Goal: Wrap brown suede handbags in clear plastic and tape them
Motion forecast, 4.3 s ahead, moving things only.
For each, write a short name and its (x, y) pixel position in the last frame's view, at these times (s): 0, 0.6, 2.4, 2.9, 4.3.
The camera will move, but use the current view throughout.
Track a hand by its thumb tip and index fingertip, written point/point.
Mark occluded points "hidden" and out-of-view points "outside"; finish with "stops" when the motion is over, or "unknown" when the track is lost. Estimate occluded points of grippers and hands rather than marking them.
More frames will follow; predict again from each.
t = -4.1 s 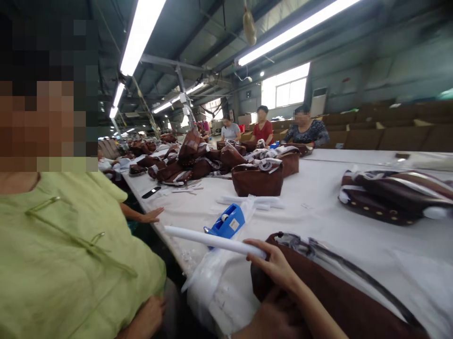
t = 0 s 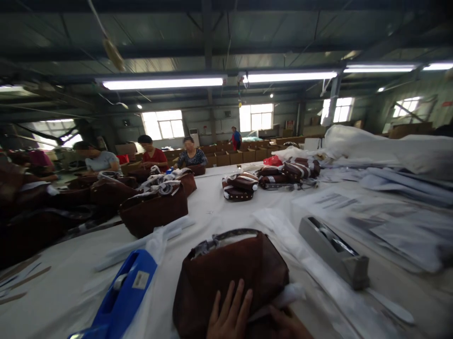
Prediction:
brown suede handbag: (230, 278) (222, 272) (218, 257) (223, 270) (224, 290)
white foam roll: (256, 314) (238, 303) (228, 275) (250, 302) (260, 331)
clear plastic strip: hidden (308, 266) (277, 337) outside (244, 245)
left hand: (242, 310)/(250, 290) (221, 309)/(234, 281) (214, 290)/(221, 259) (232, 302)/(246, 283) (247, 333)/(253, 308)
right hand: (267, 293)/(261, 281) (322, 297)/(309, 277) (248, 281)/(241, 267) (283, 319)/(271, 311) (246, 244)/(244, 247)

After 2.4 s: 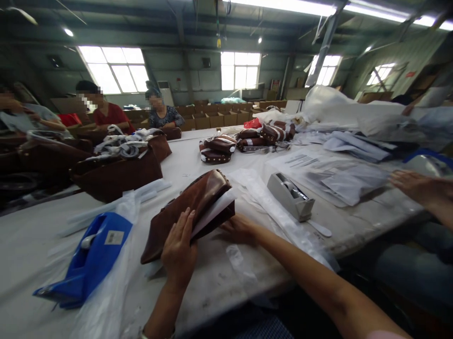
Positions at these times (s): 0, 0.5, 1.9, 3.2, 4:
brown suede handbag: (190, 211) (196, 221) (197, 236) (198, 236) (200, 234)
white foam roll: (200, 224) (219, 241) (225, 258) (224, 260) hidden
clear plastic strip: (239, 259) (230, 264) (215, 199) (225, 222) (226, 225)
left hand: (187, 236)/(191, 212) (204, 243)/(216, 228) (215, 261)/(222, 244) (210, 260)/(222, 244) (217, 263)/(226, 244)
right hand: (219, 227)/(214, 217) (243, 248)/(234, 244) (217, 198)/(216, 201) (224, 212)/(215, 211) (243, 252)/(230, 253)

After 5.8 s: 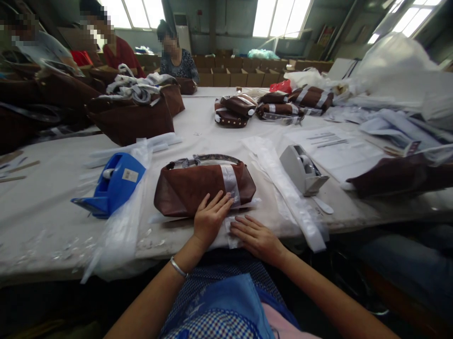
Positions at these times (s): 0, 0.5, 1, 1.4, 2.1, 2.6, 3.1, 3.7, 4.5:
brown suede handbag: (205, 187) (205, 188) (205, 188) (203, 189) (202, 189) (198, 193) (198, 193) (195, 195) (200, 188)
piece of clear tape: hidden hidden hidden hidden hidden hidden (326, 162) (329, 199) (231, 197)
left hand: (227, 209)/(234, 200) (227, 209)/(234, 200) (227, 210)/(234, 201) (225, 209)/(231, 205) (221, 215)/(235, 200) (221, 213)/(232, 194) (221, 213)/(234, 195) (221, 213)/(233, 194) (219, 206)/(221, 180)
right hand: (242, 244)/(231, 232) (241, 231)/(229, 230) (243, 212)/(231, 210) (238, 194)/(233, 196) (232, 190)/(239, 191) (318, 166)/(319, 167) (329, 161)/(329, 164) (332, 196)/(330, 197) (235, 203)/(242, 202)

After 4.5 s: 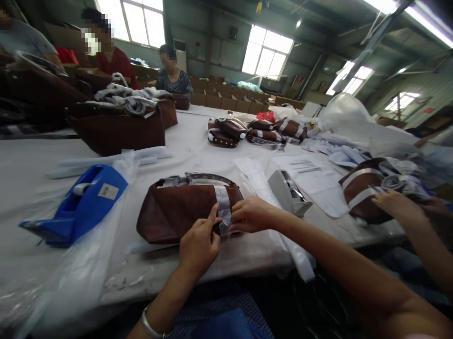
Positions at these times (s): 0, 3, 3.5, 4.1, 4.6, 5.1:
brown suede handbag: (190, 209) (178, 194) (178, 194) (200, 210) stops
clear plastic strip: (223, 206) hidden hidden (224, 196) (221, 198) (220, 204)
brown studded suede handbag: hidden (130, 125) (193, 119) stops
left hand: (212, 232)/(216, 203) (89, 116)/(79, 118) (181, 127)/(178, 126) (181, 182)/(186, 176) (161, 247)/(184, 229) (162, 249)/(181, 225)

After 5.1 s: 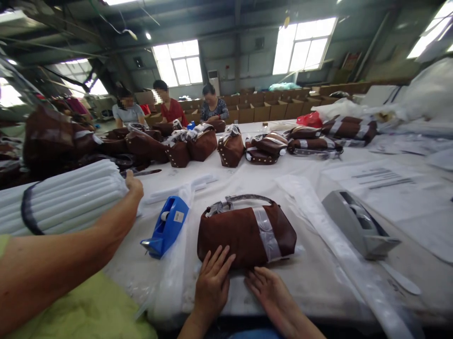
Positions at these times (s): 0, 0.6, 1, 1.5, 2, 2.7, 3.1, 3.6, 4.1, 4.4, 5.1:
brown suede handbag: (246, 234) (232, 228) (233, 231) (233, 232) (223, 202) (216, 186) (249, 214) (255, 233) (261, 232) stops
white foam roll: hidden hidden hidden hidden (227, 204) (216, 187) hidden hidden hidden hidden hidden
clear plastic strip: (268, 234) (254, 221) (266, 228) (265, 228) (240, 188) (230, 172) (274, 208) (285, 239) (281, 229) (283, 232) (288, 239)
clear plastic strip: hidden hidden hidden (326, 222) (290, 252) (256, 268) (242, 252) (223, 207) (224, 206) (222, 205) (223, 210)
left hand: (221, 272)/(234, 254) (219, 261)/(225, 247) (218, 263)/(233, 251) (218, 262)/(232, 249) (216, 231)/(210, 214) (207, 213)/(197, 201) (226, 240)/(238, 232) (240, 259)/(251, 254) (250, 261)/(256, 255) (250, 261)/(255, 254) (246, 261)/(255, 254)
right hand: (259, 269)/(261, 269) (243, 263)/(238, 251) (332, 253)/(322, 241) (344, 245)/(336, 243) (278, 284)/(273, 283) (233, 247)/(227, 233) (251, 273)/(240, 261) (232, 209)/(226, 212) (234, 211)/(227, 210) (228, 209)/(226, 211) (225, 205)/(222, 207)

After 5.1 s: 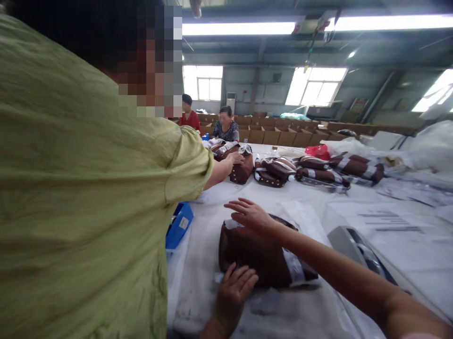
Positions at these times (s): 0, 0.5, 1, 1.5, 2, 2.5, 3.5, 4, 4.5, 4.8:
clear plastic strip: (294, 266) (294, 267) (290, 248) (292, 254) (292, 254) (292, 253) (287, 244) (289, 249) (292, 256) (293, 259)
clear plastic strip: (232, 224) (244, 228) (248, 236) (244, 246) (245, 252) (244, 252) (244, 257) (246, 259) (245, 250) (246, 255)
left hand: (249, 283)/(258, 277) (248, 282)/(259, 277) (247, 282)/(258, 276) (240, 280)/(246, 272) (238, 280)/(253, 270) (239, 280)/(253, 267) (236, 277)/(250, 269) (238, 279)/(250, 270) (239, 287)/(250, 279) (240, 286)/(250, 279)
right hand: (235, 220)/(231, 221) (250, 231)/(254, 215) (256, 244)/(252, 229) (256, 278)/(246, 277) (279, 305)/(271, 294) (275, 303)/(276, 299) (229, 233)/(231, 225) (239, 247)/(237, 229) (262, 301)/(253, 280) outside/(264, 324)

